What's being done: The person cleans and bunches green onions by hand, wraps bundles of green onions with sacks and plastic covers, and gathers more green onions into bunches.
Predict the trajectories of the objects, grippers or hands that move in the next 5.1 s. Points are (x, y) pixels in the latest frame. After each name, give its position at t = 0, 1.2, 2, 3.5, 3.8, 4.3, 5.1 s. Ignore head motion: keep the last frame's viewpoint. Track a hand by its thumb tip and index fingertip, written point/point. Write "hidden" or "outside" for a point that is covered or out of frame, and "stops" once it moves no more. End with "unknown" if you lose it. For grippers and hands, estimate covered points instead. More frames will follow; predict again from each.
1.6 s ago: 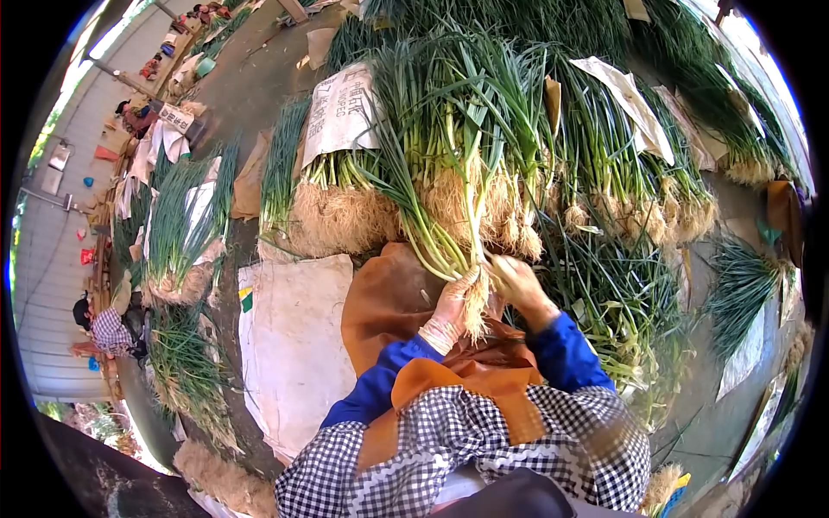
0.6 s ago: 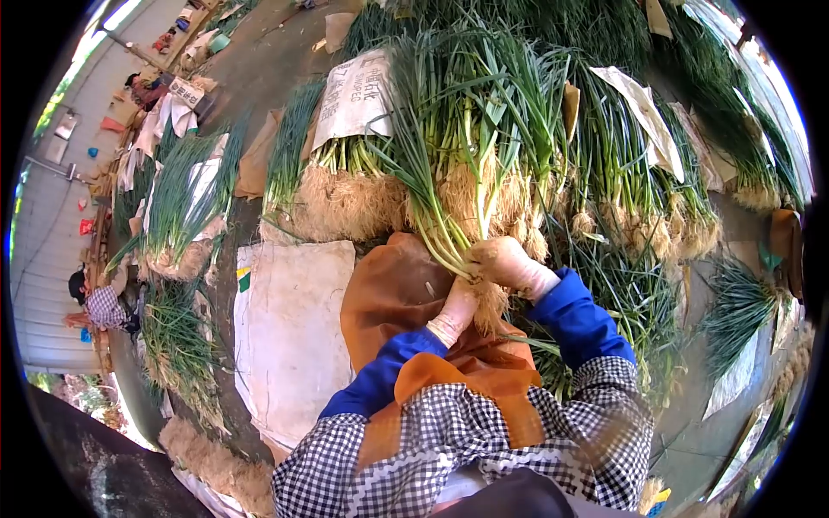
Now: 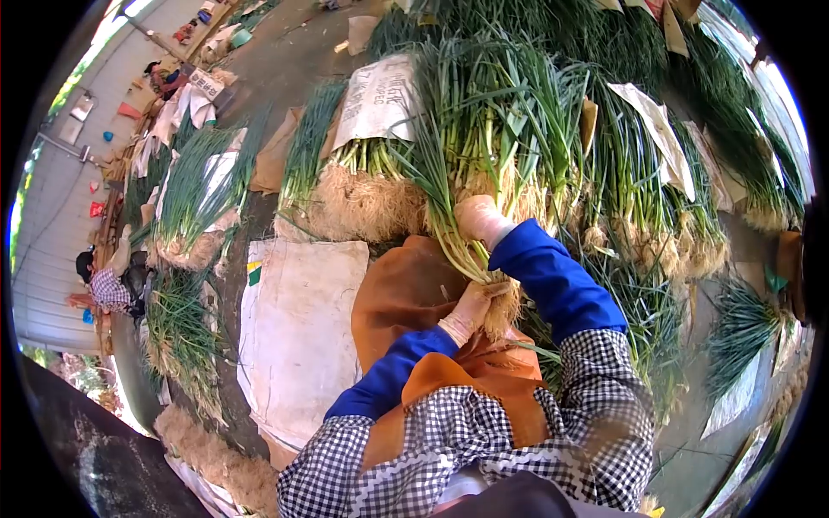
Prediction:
bunch of green onions: (447, 227) (231, 192) (263, 127) (435, 219) (436, 218) (442, 214) (451, 186)
left hand: (506, 287)/(509, 279) (110, 333)/(145, 312) (361, 161)/(357, 133) (508, 292)/(515, 281) (502, 283)/(510, 278) (504, 289)/(523, 276) (452, 233)/(470, 245)
right hand: (464, 224)/(465, 217) (456, 169)/(463, 125) (543, 188)/(548, 195) (524, 238)/(525, 246) (510, 278)/(526, 291) (537, 226)/(536, 233) (560, 293)/(565, 294)

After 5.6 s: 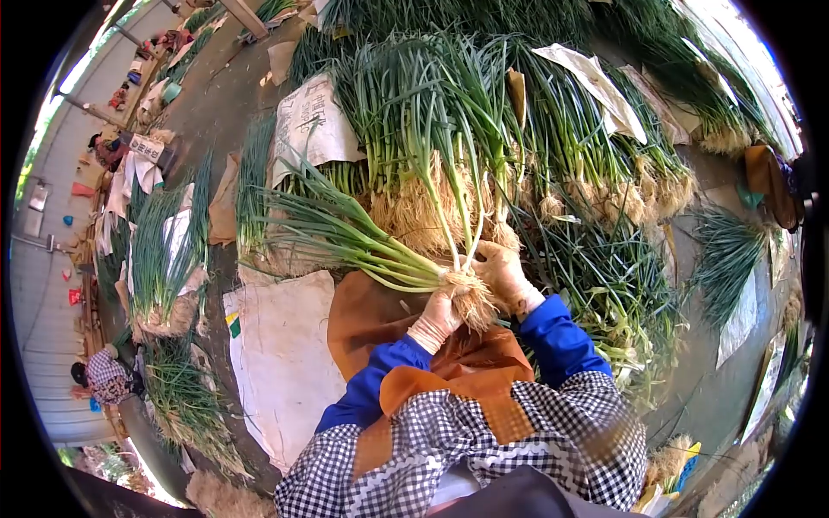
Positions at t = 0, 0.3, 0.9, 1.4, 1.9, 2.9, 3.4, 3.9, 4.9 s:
bunch of green onions: (382, 246) (380, 242) (374, 211) (377, 223) (408, 238) (403, 244) (411, 249) (403, 246) (395, 247)
left hand: (463, 287)/(464, 268) (459, 291)/(470, 270) (402, 261)/(420, 252) (416, 272)/(423, 253) (468, 284)/(474, 269) (482, 286)/(482, 269) (488, 287)/(483, 274) (476, 281)/(472, 264) (467, 277)/(466, 261)
right hand: (469, 259)/(470, 253) (492, 247)/(490, 243) (495, 206)/(505, 203) (517, 220)/(532, 220) (484, 254)/(477, 249) (511, 246)/(506, 241) (511, 301)/(506, 304) (514, 228)/(503, 230) (466, 227)/(469, 223)

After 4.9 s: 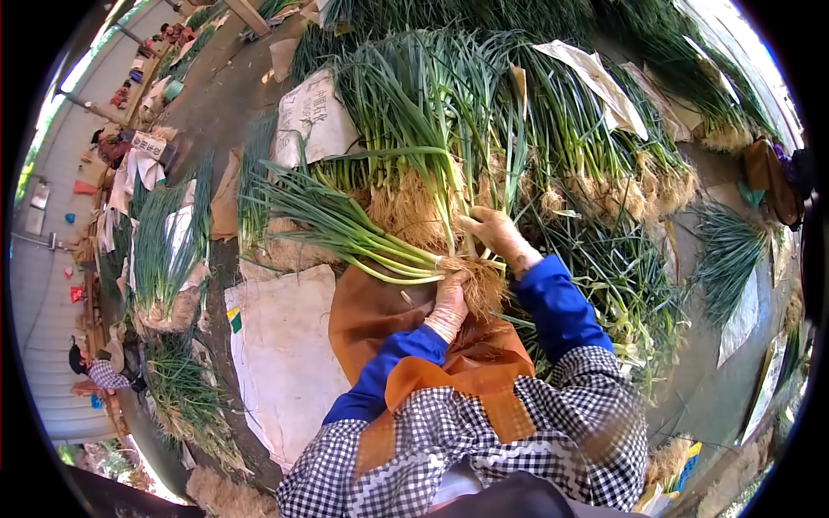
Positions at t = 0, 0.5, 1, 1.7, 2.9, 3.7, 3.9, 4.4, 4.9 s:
right hand: (466, 220)/(469, 216) (513, 337)/(504, 328) (465, 257)/(471, 246) (511, 254)/(512, 264) (525, 307)/(529, 303) (472, 217)/(482, 221) (498, 209)/(501, 220) (481, 200)/(473, 187) (468, 221)/(475, 229)

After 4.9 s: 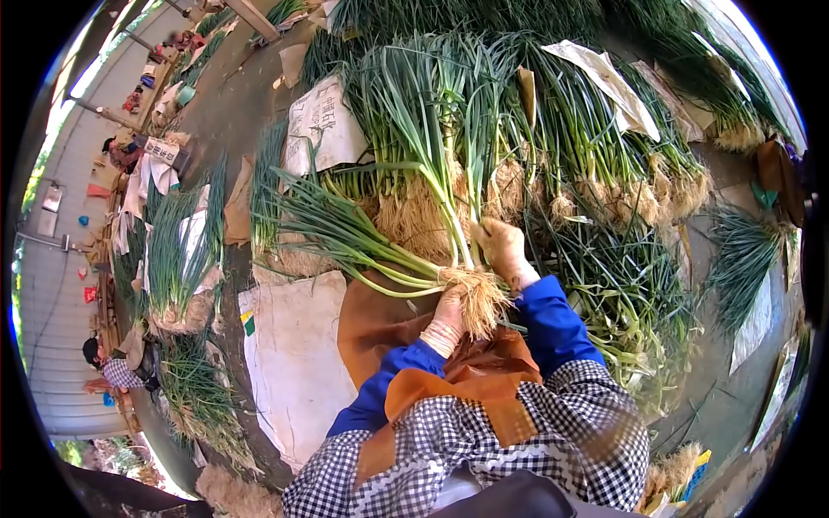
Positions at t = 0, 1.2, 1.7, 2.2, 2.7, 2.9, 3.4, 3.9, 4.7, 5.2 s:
bunch of green onions: (408, 243) (397, 237) (391, 242) (362, 169) (232, 203) (178, 240) (151, 366) (299, 419) (309, 415) (309, 415)
small bunch of green onions: hidden hidden hidden hidden hidden hidden hidden hidden (421, 129) (453, 185)
left hand: (466, 282)/(476, 274) (448, 273)/(462, 264) (451, 283)/(461, 276) (332, 245)/(349, 225) (93, 267)/(107, 231) (58, 302)/(59, 279) (168, 401)/(168, 394) (345, 440)/(346, 440) (300, 335)/(294, 327) (476, 275)/(477, 262)
right hand: (475, 229)/(482, 238) (533, 299)/(531, 287) (455, 285)/(466, 286) (417, 269)/(402, 257) (421, 239)/(419, 240) (397, 263)/(398, 266) (430, 255)/(431, 260) (445, 282)/(451, 288) (431, 145)/(439, 143) (479, 251)/(483, 250)

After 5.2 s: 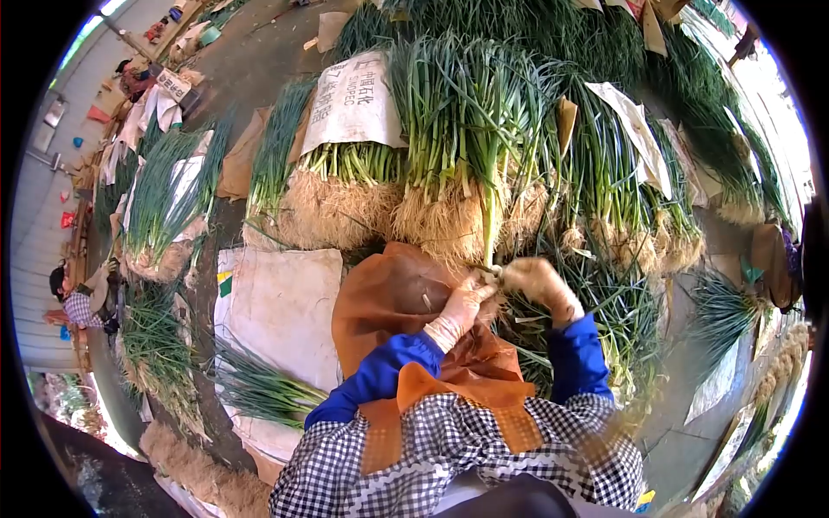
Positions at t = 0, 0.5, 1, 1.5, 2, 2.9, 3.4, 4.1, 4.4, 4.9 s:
small bunch of green onions: (492, 194) (493, 199) (492, 196) (487, 202) (454, 193) (450, 199) (445, 188) (474, 193) (454, 193) (459, 198)
left hand: (494, 286)/(496, 274) (491, 283)/(488, 275) (486, 277)/(480, 273) (485, 278)/(493, 278) (456, 283)/(462, 279) (455, 283)/(464, 270) (443, 277)/(454, 273) (477, 288)/(474, 294) (465, 273)/(472, 274) (455, 281)/(469, 283)
right hand: (504, 264)/(506, 264) (497, 311)/(506, 314) (485, 237)/(495, 241) (498, 213)/(480, 216) (491, 295)/(492, 296) (566, 322)/(571, 321) (460, 206)/(451, 216) (511, 220)/(512, 226) (467, 356)/(477, 357) (446, 241)/(449, 251)

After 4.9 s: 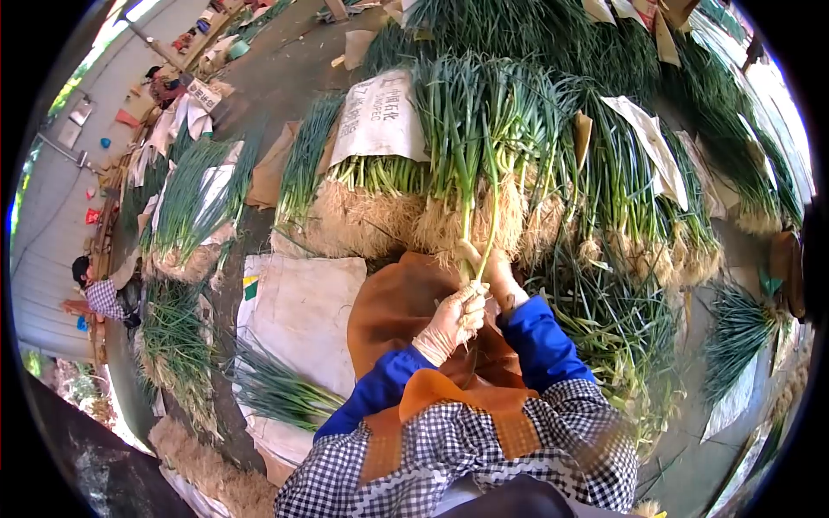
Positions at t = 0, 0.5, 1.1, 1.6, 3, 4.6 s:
small bunch of green onions: (477, 207) (480, 202) (475, 209) (478, 207) (440, 219) (218, 255)
left hand: (472, 285)/(484, 288) (476, 257)/(500, 265) (439, 260)/(477, 265) (451, 266)/(488, 277) (475, 297)/(481, 288) (305, 283)/(307, 269)
right hand: (464, 248)/(468, 259) (537, 287)/(539, 280) (503, 364)/(506, 364) (470, 282)/(471, 289) (536, 354)/(541, 347) (525, 269)/(517, 265)

